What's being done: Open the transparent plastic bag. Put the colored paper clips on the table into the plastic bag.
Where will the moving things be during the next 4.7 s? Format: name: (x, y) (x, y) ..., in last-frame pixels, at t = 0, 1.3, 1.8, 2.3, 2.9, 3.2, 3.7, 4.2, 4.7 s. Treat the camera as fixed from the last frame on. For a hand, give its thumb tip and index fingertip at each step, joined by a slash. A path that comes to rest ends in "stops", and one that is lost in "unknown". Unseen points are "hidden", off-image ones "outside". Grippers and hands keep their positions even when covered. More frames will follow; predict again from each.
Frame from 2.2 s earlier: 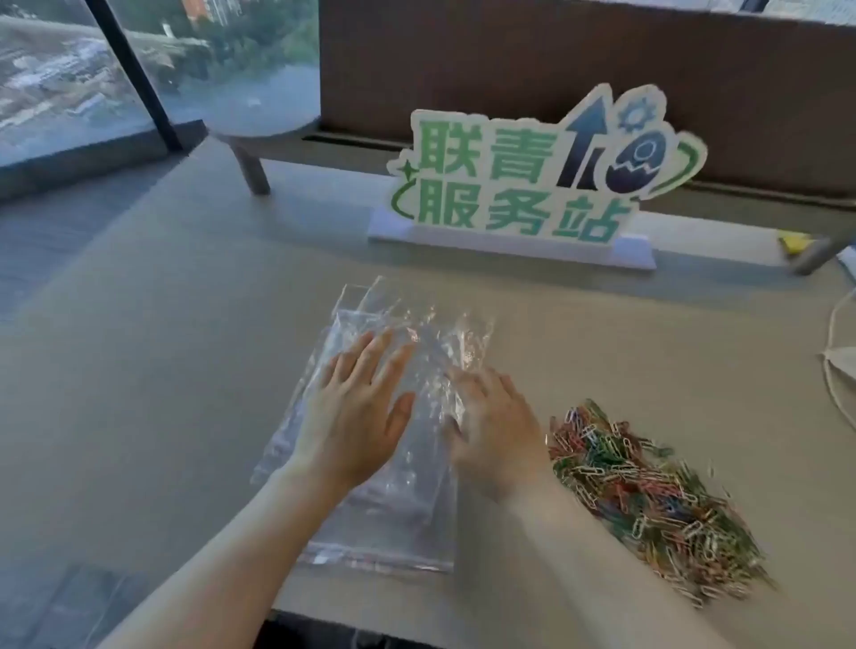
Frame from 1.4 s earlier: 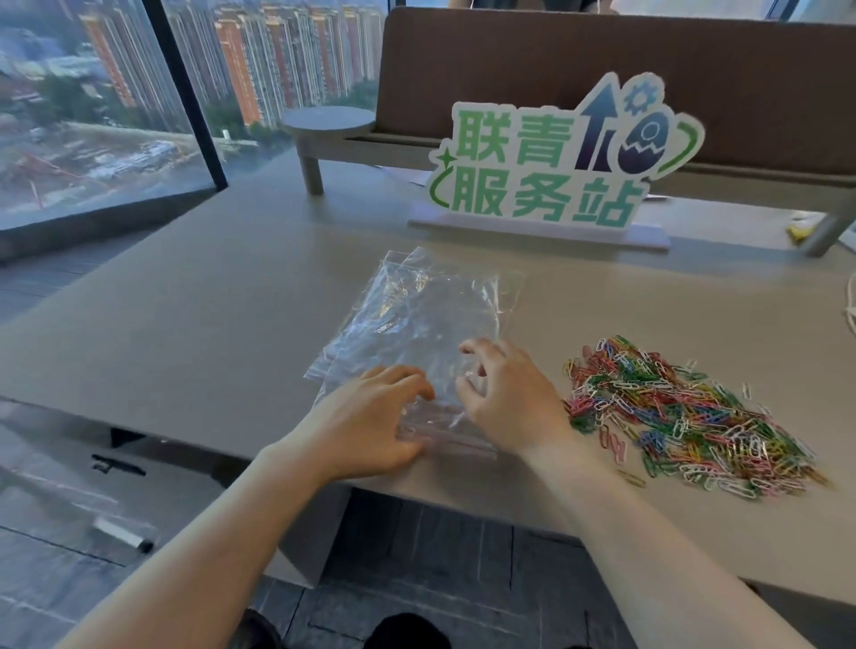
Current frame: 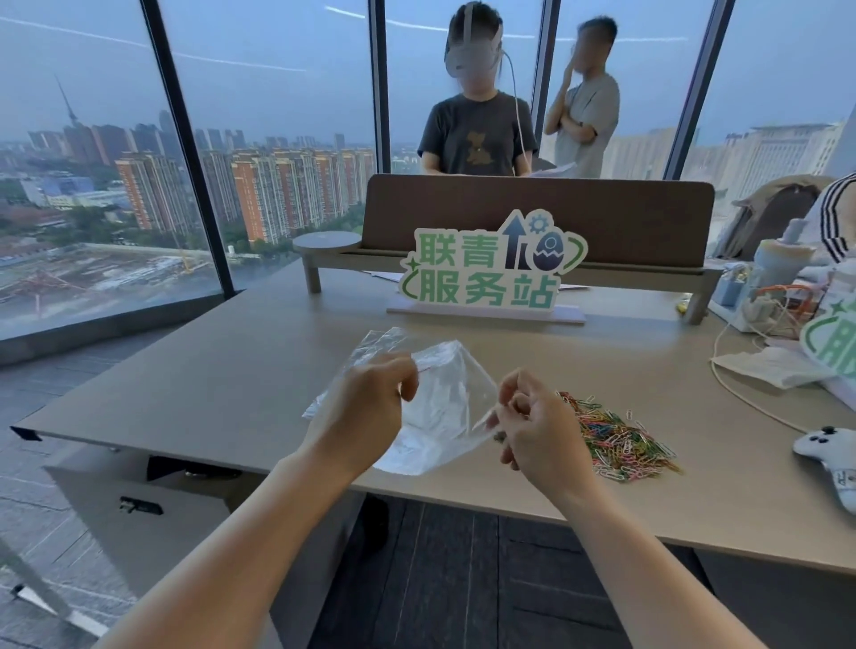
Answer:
transparent plastic bag: (435, 408) outside (509, 639) (552, 626) (554, 634) (546, 637) outside (533, 623) (526, 615)
pile of colored paper clips: (615, 439) (615, 439) (615, 439) (573, 431) stops
left hand: (376, 396)/(405, 402) (461, 597)/(483, 595) (492, 572)/(491, 592) (519, 563)/(514, 587) (535, 553)/(534, 533) (532, 545)/(524, 517) (517, 545)/(512, 514) (508, 543)/(505, 517) (501, 540)/(495, 514)
right hand: (506, 405)/(500, 412) (567, 540)/(551, 553) (632, 475)/(622, 436) (593, 472)/(594, 438) (605, 482)/(591, 443) (579, 492)/(570, 452) (551, 522)/(539, 474) (575, 479)/(553, 434) (539, 483)/(523, 446)

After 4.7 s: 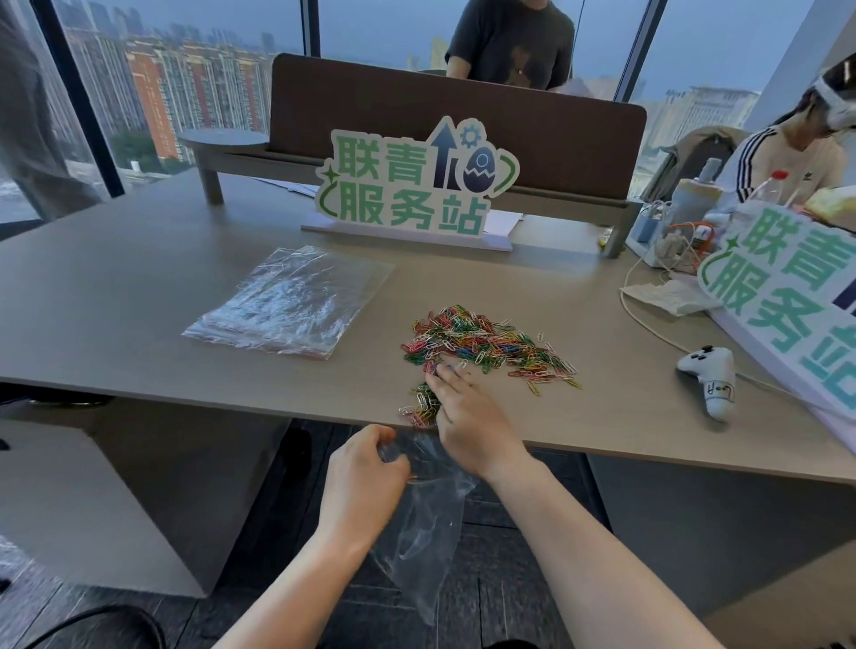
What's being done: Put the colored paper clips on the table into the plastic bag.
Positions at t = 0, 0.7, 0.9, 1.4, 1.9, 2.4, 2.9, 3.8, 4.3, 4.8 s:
transparent plastic bag: (423, 522) (399, 528) (403, 520) (406, 511) (406, 517) (406, 520) (385, 524) (383, 515) (372, 523) (377, 509)
left hand: (398, 454)/(396, 430) (382, 447)/(384, 427) (383, 448)/(383, 426) (378, 449)/(381, 424) (384, 453)/(386, 426) (387, 456)/(391, 427) (370, 450)/(369, 423) (361, 454)/(357, 418) (359, 454)/(357, 418) (357, 461)/(352, 420)
right hand: (442, 399)/(431, 364) (416, 443)/(397, 397) (441, 407)/(425, 365) (426, 373)/(415, 344) (413, 405)/(405, 370) (430, 415)/(421, 374) (403, 445)/(387, 398) (393, 405)/(382, 370) (377, 438)/(364, 394) (438, 367)/(432, 328)

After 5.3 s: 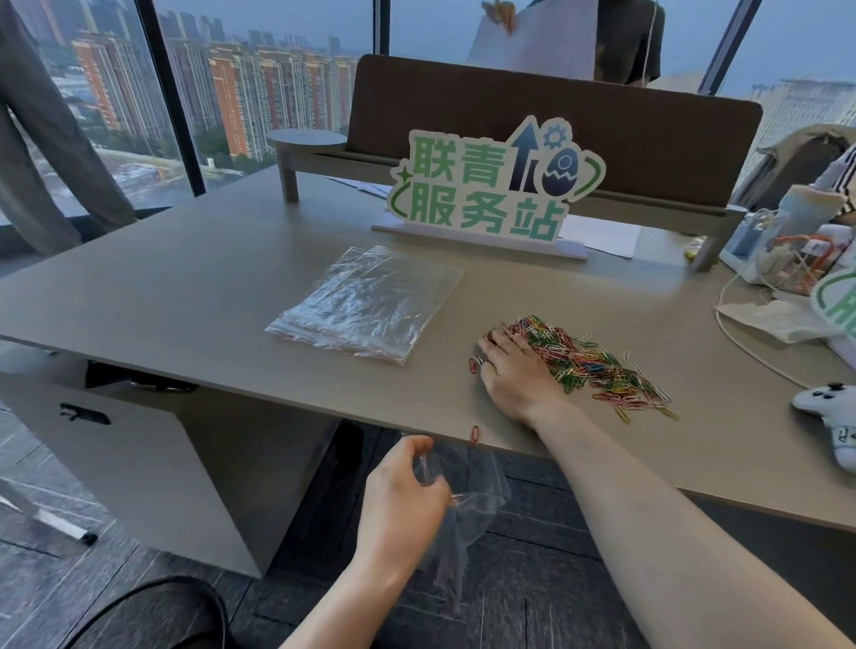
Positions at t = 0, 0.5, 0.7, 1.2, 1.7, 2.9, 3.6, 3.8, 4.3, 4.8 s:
transparent plastic bag: (457, 519) (455, 522) (453, 523) (458, 526) (446, 532) (433, 523) (427, 525) stops
left hand: (437, 477)/(434, 434) (434, 480)/(432, 437) (436, 479)/(434, 436) (440, 481)/(437, 435) (434, 474)/(429, 431) (417, 469)/(415, 426) stops
right hand: (485, 360)/(481, 337) (496, 373)/(490, 339) (481, 386)/(477, 354) (510, 406)/(505, 368) (473, 442)/(463, 393) (440, 403)/(425, 371) (445, 416)/(428, 377) (434, 427)/(417, 386) (453, 435)/(431, 388) (451, 446)/(414, 414)

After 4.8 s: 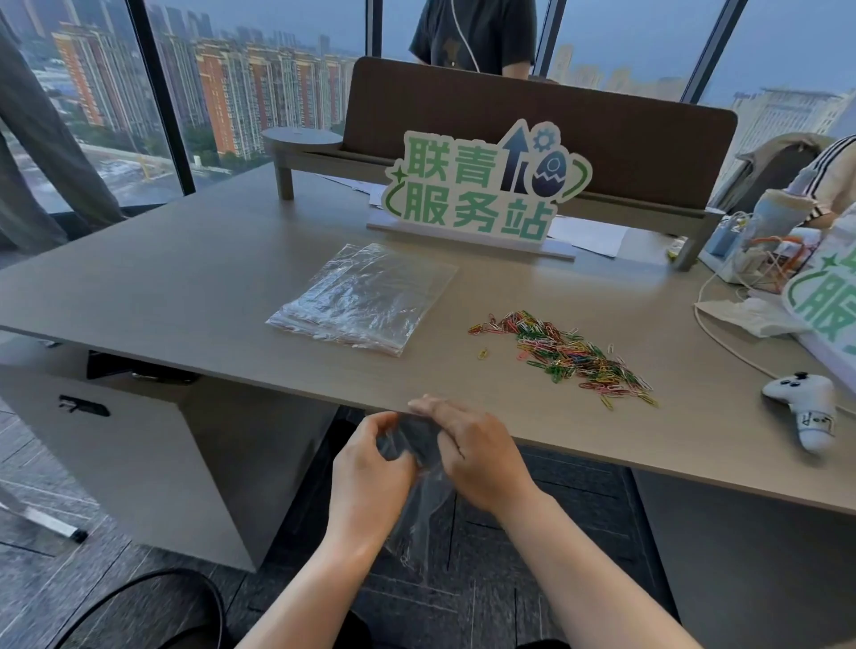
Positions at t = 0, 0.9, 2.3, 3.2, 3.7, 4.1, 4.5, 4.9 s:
transparent plastic bag: (420, 502) (463, 498) (469, 511) (455, 510) (444, 502) (435, 506) (436, 500) (431, 500)
pile of colored paper clips: (564, 356) (564, 352) (549, 361) (550, 363) (548, 361) stops
left hand: (410, 452)/(408, 413) (446, 463)/(450, 426) (456, 460)/(457, 421) (443, 458)/(446, 418) (434, 455)/(434, 416) (426, 454)/(421, 412) (416, 451)/(421, 412) (413, 451)/(415, 414)
right hand: (447, 429)/(412, 400) (503, 359)/(502, 339) (515, 407)/(512, 373) (500, 404)/(482, 361) (472, 402)/(458, 368) (451, 423)/(442, 387) (491, 387)/(480, 349) (475, 379)/(472, 351)

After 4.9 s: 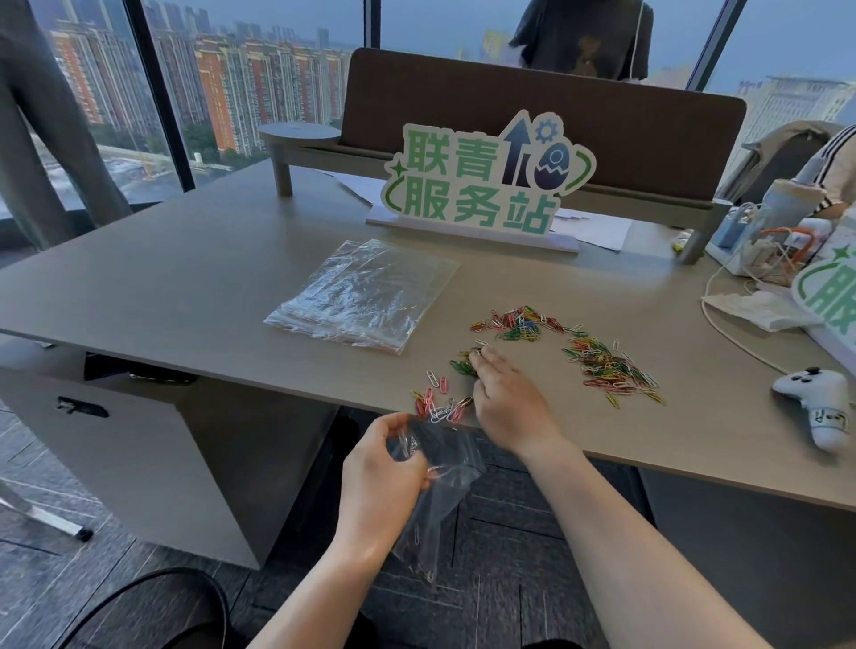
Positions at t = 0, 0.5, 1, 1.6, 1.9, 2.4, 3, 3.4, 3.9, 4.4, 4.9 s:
transparent plastic bag: (433, 502) (427, 501) (409, 509) (415, 499) (419, 502) (420, 508) (418, 506) (436, 511) (508, 527) (547, 527) (552, 533)
pile of colored paper clips: (551, 352) (555, 353) (560, 354) (564, 351) (568, 350) (569, 352) (569, 349) (575, 351) (570, 343) (571, 346) (570, 369)
left hand: (414, 452)/(416, 414) (418, 452)/(417, 411) (404, 451)/(399, 406) (392, 452)/(386, 408) (398, 454)/(394, 410) (406, 457)/(404, 409) (406, 458)/(403, 408) (414, 467)/(412, 418) (478, 491)/(485, 441) (517, 488)/(518, 437) (530, 480)/(532, 435)
right hand: (477, 377)/(474, 348) (443, 408)/(441, 370) (424, 433)/(411, 397) (466, 358)/(462, 332) (446, 383)/(426, 355) (437, 430)/(411, 391) (432, 420)/(400, 388) (501, 407)/(479, 373) (618, 382)/(621, 350) (590, 387)/(582, 359) (624, 409)/(609, 370)

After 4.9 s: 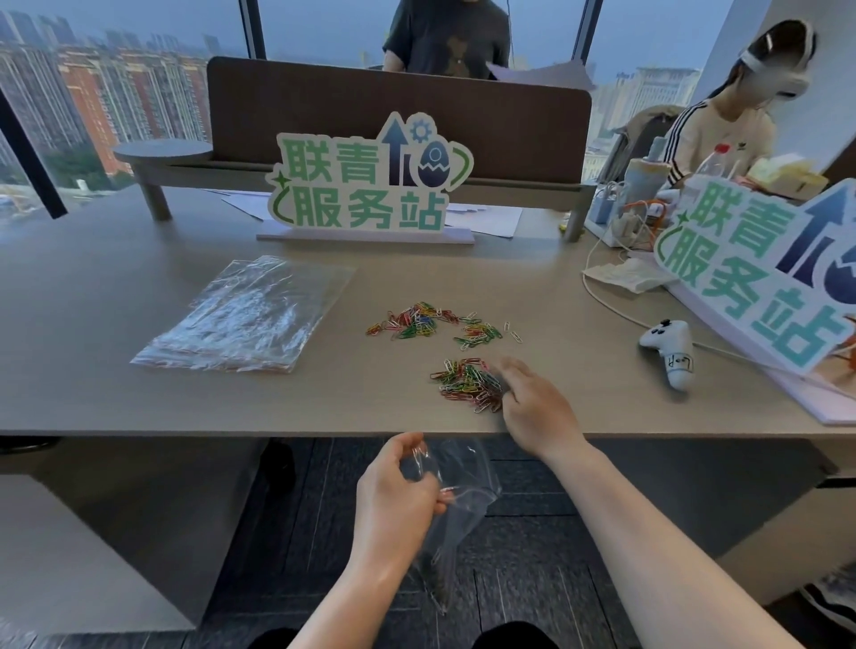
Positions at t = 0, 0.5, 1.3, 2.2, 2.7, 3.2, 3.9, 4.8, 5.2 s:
transparent plastic bag: (449, 519) (447, 521) (420, 525) (398, 524) (389, 523) (376, 528) (399, 521) stops
pile of colored paper clips: (455, 357) (444, 361) (430, 368) (418, 364) (421, 344) (431, 330) (435, 326) (414, 326) (414, 349)
left hand: (425, 472)/(423, 429) (424, 473)/(423, 430) (401, 470)/(397, 430) (375, 471)/(372, 429) (369, 469)/(365, 427) (362, 474)/(355, 426) (369, 476)/(371, 434) stops
right hand: (508, 386)/(494, 352) (468, 409)/(457, 372) (436, 453)/(422, 403) (428, 395)/(415, 364) (399, 432)/(388, 392) (394, 463)/(364, 424) (473, 349)/(484, 324) (431, 362)/(432, 336) (438, 372)/(429, 343)

